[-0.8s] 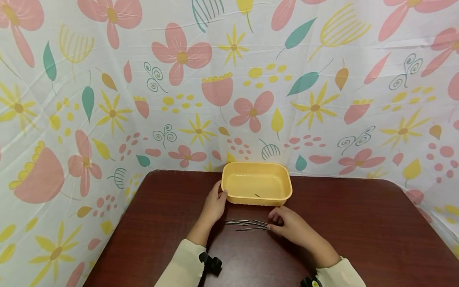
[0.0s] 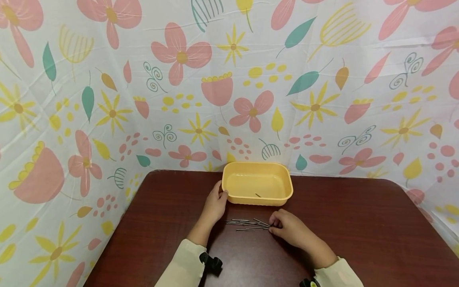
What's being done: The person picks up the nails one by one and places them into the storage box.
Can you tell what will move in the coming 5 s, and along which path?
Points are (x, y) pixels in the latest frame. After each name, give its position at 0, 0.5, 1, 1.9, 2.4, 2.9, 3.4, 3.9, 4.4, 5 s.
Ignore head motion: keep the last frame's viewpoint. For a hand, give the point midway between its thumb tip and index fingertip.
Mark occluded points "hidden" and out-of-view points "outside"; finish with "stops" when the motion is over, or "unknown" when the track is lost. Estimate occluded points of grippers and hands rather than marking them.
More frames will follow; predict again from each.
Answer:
metal nail: hidden hidden (263, 222) (264, 222) (264, 221) (265, 218) (265, 212) (268, 199) (272, 192) (271, 186)
right hand: (278, 228) (279, 227) (279, 227) (280, 226) (280, 224) (277, 221) (277, 216) (280, 207) (283, 197) (284, 190)

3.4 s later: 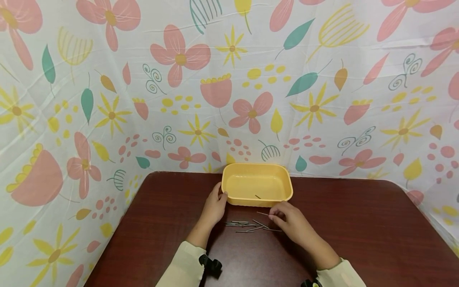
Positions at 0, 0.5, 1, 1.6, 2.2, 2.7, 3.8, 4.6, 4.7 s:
metal nail: (263, 214) (266, 201) (270, 193) (269, 188) (275, 190) stops
right hand: (277, 217) (280, 208) (283, 198) (284, 191) (282, 187) (283, 189) (278, 215) (279, 230) (280, 230)

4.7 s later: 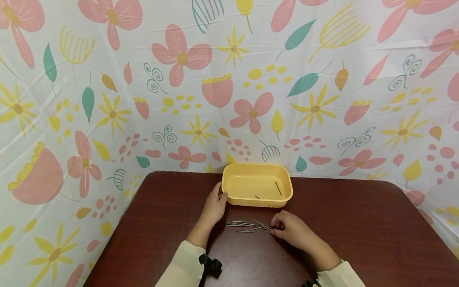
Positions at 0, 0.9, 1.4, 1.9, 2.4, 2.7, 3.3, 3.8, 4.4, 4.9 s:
metal nail: (268, 229) (268, 229) (267, 228) (266, 224) (265, 217) (265, 210) (267, 193) (267, 187) hidden hidden
right hand: (280, 230) (281, 231) (280, 229) (279, 225) (276, 219) (277, 212) (278, 197) (278, 190) (277, 186) (277, 186)

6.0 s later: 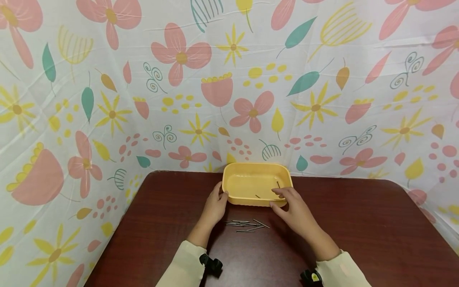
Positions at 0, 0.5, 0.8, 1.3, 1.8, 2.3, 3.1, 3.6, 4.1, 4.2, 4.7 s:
right hand: (279, 198) (277, 207) (274, 213) (275, 225) (278, 227) (279, 227) (279, 226) (278, 225) (278, 224) (278, 224) (277, 221)

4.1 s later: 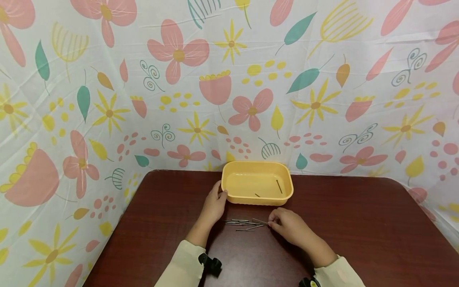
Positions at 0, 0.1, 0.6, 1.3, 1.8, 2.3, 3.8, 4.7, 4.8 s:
metal nail: (260, 221) (260, 220) (260, 216) (266, 198) (267, 188) (264, 192) stops
right hand: (278, 224) (278, 223) (277, 220) (282, 204) (283, 195) (282, 189) (272, 206) (268, 223) (268, 224)

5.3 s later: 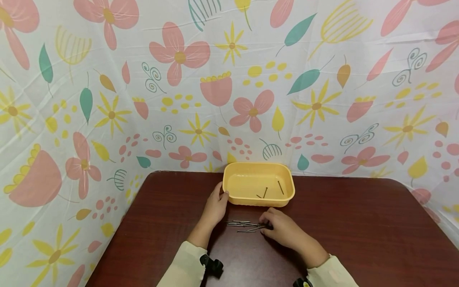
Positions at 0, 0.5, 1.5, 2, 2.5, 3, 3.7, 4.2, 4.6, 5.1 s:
metal nail: (255, 228) (255, 228) (254, 227) (254, 226) (255, 224) (258, 212) (273, 194) (281, 189) (282, 189) (283, 198)
right hand: (269, 228) (269, 229) (270, 228) (270, 227) (271, 225) (273, 215) (287, 199) (296, 193) (296, 193) (296, 185)

